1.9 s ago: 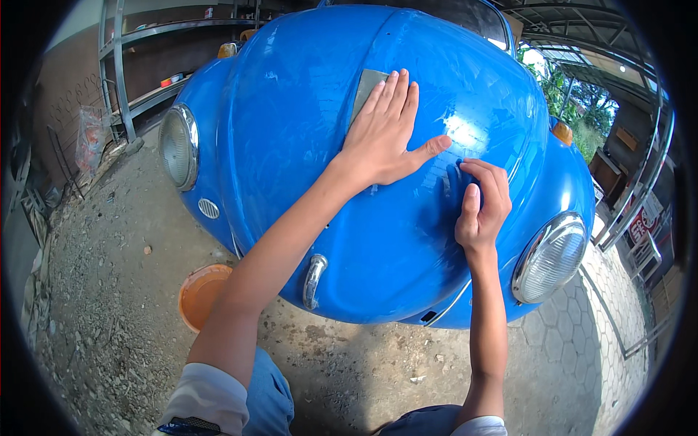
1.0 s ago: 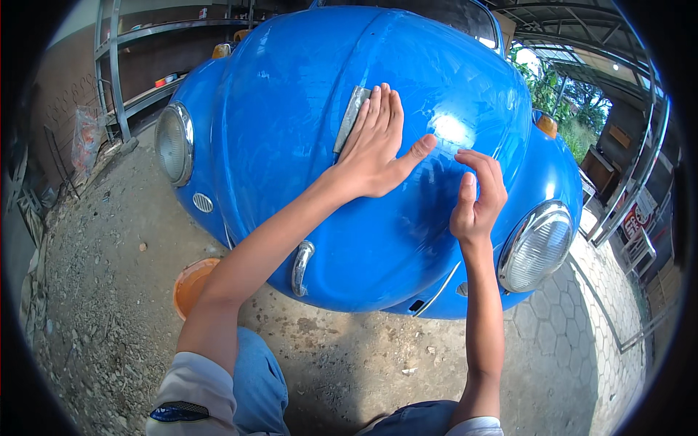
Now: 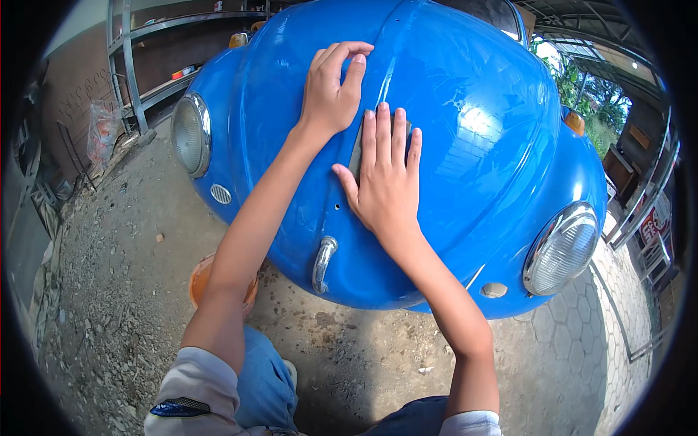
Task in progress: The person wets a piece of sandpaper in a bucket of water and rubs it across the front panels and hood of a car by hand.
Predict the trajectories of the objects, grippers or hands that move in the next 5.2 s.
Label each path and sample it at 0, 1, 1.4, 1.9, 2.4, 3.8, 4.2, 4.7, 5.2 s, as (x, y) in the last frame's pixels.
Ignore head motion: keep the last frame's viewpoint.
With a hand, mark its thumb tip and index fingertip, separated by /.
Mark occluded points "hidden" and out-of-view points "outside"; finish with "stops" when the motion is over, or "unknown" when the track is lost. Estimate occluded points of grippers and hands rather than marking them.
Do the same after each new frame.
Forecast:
grey sandpaper sheet: (378, 150) (360, 201) (371, 204) (403, 227) (460, 216) (493, 234) (512, 202) (500, 225) (513, 212)
left hand: (360, 55)/(369, 48) (355, 64)/(367, 57) (369, 68)/(379, 62) (387, 70)/(397, 60) (439, 87)/(448, 74) (502, 151)/(507, 126) (490, 154)/(499, 122) (480, 155)/(486, 115) (474, 153)/(478, 110)
right hand: (335, 164)/(372, 115) (300, 242)/(348, 170) (318, 242)/(359, 176) (358, 268)/(390, 200) (409, 243)/(457, 182) (450, 244)/(511, 217) (481, 206)/(533, 187) (468, 232)/(522, 208) (488, 217)/(531, 197)

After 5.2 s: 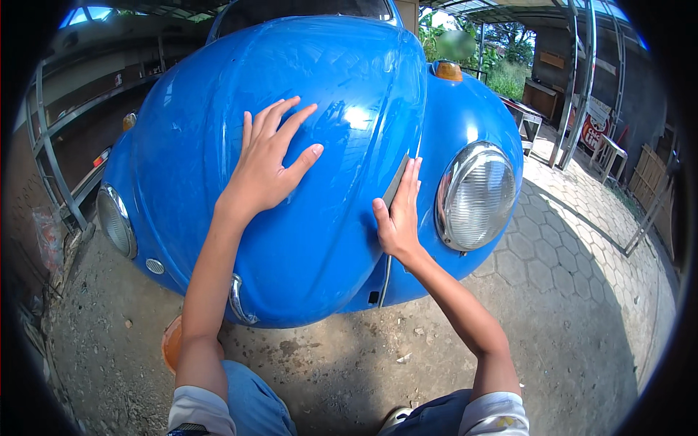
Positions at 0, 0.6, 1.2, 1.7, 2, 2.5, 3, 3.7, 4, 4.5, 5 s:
grey sandpaper sheet: (398, 183) (399, 177) (369, 262) (389, 211) (364, 244) (327, 285) (312, 265) (305, 298) (268, 248) (243, 216) (253, 253)
left hand: (318, 149)/(311, 107) (313, 140)/(307, 98) (302, 143)/(297, 98) (295, 139)/(291, 99) (303, 140)/(300, 98) (278, 134)/(275, 90) (232, 131)/(226, 91) (224, 140)/(221, 105) (209, 150)/(201, 119) (207, 149)/(206, 121) (298, 295)/(268, 233)
right hand: (370, 199)/(415, 160) (378, 181)/(418, 155) (341, 278)/(387, 235) (366, 219)/(406, 178) (342, 251)/(387, 202) (319, 322)/(307, 282) (301, 307)/(294, 250) (313, 344)/(294, 309) (261, 309)/(252, 252) (232, 283)/(231, 212) (298, 245)/(288, 218)

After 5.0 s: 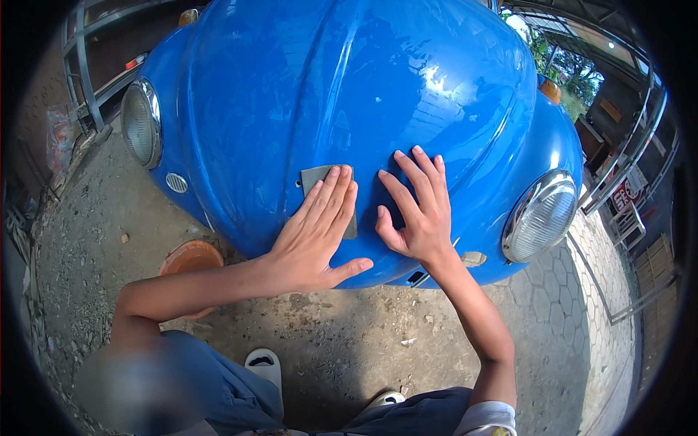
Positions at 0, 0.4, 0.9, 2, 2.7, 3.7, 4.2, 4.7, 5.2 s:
grey sandpaper sheet: (329, 201) (324, 176) (316, 173) (267, 77) (305, 65) (299, 28) (322, 22) (350, 42) (343, 48)
left hand: (369, 263)/(353, 182) (370, 233)/(345, 150) (358, 227)/(333, 137) (326, 93)/(266, 44) (367, 104)/(323, 28) (363, 48)/(310, 5) (389, 44)/outside (405, 79)/(364, 18) (400, 92)/(360, 25)
right hand: (383, 206)/(384, 174) (368, 227)/(377, 178) (392, 197)/(390, 157) (376, 204)/(381, 164) (377, 204)/(385, 163) (376, 202)/(383, 163) (377, 205)/(384, 166) (380, 207)/(388, 170) (392, 200)/(398, 161)

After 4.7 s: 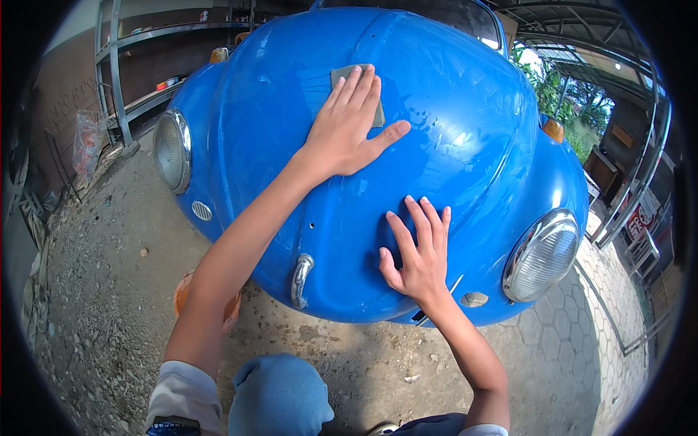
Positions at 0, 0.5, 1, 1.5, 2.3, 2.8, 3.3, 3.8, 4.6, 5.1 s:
grey sandpaper sheet: (358, 97) (351, 104) (390, 114) (422, 161) (433, 158) (418, 117) (421, 122) (450, 176) (448, 156) (449, 155)
left hand: (406, 133)/(371, 73) (401, 144)/(367, 80) (434, 150)/(395, 85) (447, 209)/(447, 147) (460, 199)/(451, 138) (465, 166)/(444, 105) (473, 170)/(435, 100) (484, 230)/(465, 158) (462, 110)/(456, 92) (436, 125)/(444, 112)

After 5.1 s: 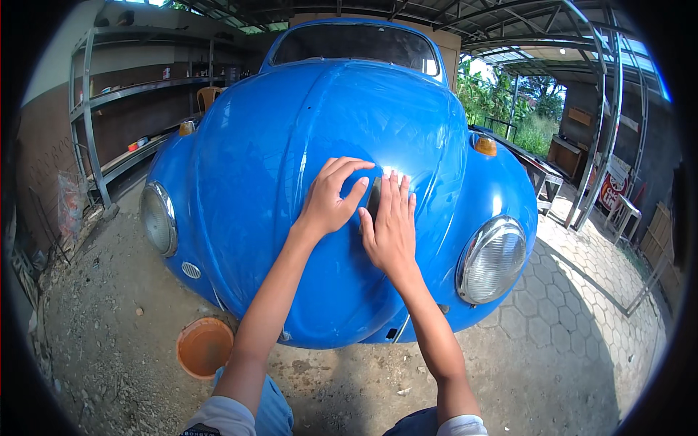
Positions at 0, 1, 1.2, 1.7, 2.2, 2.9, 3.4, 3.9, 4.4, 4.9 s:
grey sandpaper sheet: (384, 199) (398, 211) (397, 202) (394, 185) (391, 168) (362, 147) (342, 132) (318, 151) (322, 174) (319, 153)
left hand: (365, 181)/(372, 168) (353, 173)/(358, 160) (345, 172)/(350, 159) (328, 158)/(332, 147) (302, 156)/(303, 141) (291, 149)/(293, 135) (252, 151)/(255, 141) (243, 158)/(248, 148) (263, 156)/(269, 146) (259, 157)/(265, 147)
right hand: (361, 209)/(384, 178) (367, 215)/(403, 183) (410, 180)/(445, 167) (423, 160)/(456, 153) (350, 169)/(387, 140) (363, 118)/(402, 109) (303, 133)/(341, 108) (279, 155)/(312, 122) (280, 184)/(315, 144) (274, 155)/(312, 122)

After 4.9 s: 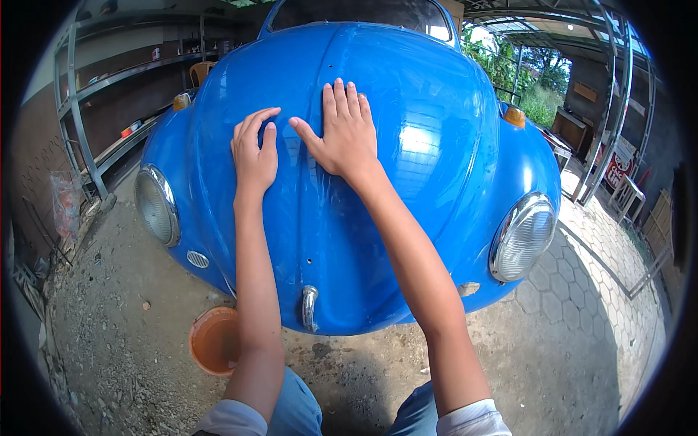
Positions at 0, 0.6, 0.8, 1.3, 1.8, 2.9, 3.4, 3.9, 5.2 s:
grey sandpaper sheet: (345, 118) (334, 149) (360, 106) (357, 99) hidden (333, 116) (314, 151) (287, 142) (257, 154)
left hand: (272, 125)/(278, 112) (273, 131)/(275, 116) (283, 126)/(287, 112) (284, 126)/(288, 111) (278, 124)/(285, 109) (222, 119)/(231, 105) (350, 137)/(319, 111) (338, 147)/(295, 110) (301, 154)/(268, 118)
right hand: (291, 121)/(334, 83) (286, 166)/(317, 117) (312, 103)/(349, 70) (312, 95)/(345, 65) (314, 69)/(350, 55) (269, 109)/(321, 78) (397, 138)/(396, 108) (403, 176)/(402, 156) (409, 170)/(408, 154)

